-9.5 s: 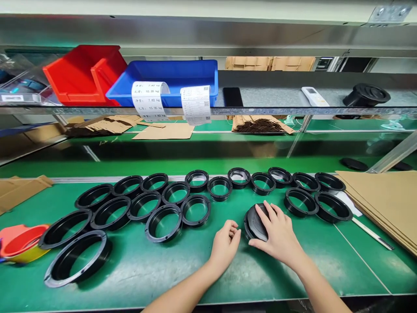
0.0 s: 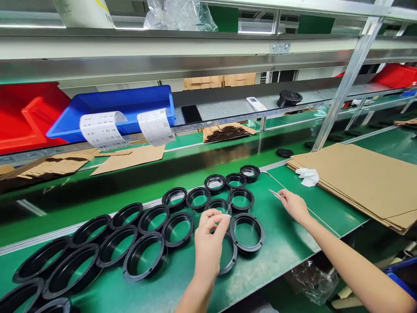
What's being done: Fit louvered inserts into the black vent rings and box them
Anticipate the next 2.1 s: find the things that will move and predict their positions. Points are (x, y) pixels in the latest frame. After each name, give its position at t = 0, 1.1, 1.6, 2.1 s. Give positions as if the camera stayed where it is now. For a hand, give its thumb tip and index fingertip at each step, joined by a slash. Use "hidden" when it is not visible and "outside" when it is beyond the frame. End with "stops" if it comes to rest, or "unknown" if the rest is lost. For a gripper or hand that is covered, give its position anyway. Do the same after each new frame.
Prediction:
slim metal utility knife: (279, 197) (289, 206) stops
left hand: (227, 217)/(227, 222) (228, 228)/(230, 228) (225, 226)/(228, 226) (224, 228)/(225, 226)
right hand: (280, 198)/(276, 198) (227, 223)/(227, 222) (234, 217)/(233, 216) (230, 222)/(231, 227)

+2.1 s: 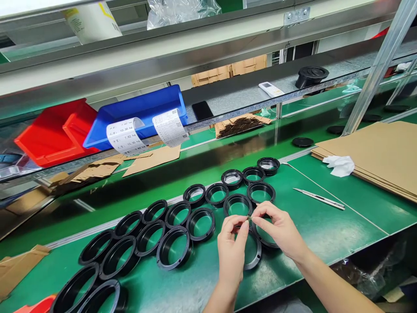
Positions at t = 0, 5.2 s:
right hand: (253, 217)/(254, 222) (285, 146)/(285, 151)

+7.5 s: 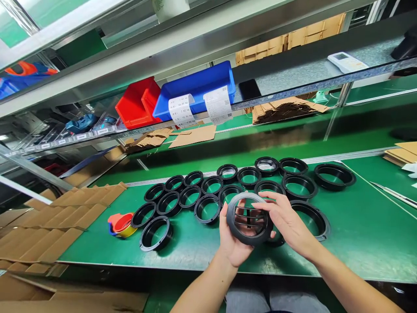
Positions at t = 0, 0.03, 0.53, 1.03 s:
black round louvered insert: (249, 218) (249, 218) (261, 229) (300, 219)
left hand: (228, 203)/(245, 202) (228, 203)/(245, 202) (245, 208)/(268, 211) (245, 215)/(243, 206)
right hand: (271, 212)/(254, 207) (271, 213)/(255, 207) (259, 272)/(251, 210) (292, 239)/(293, 203)

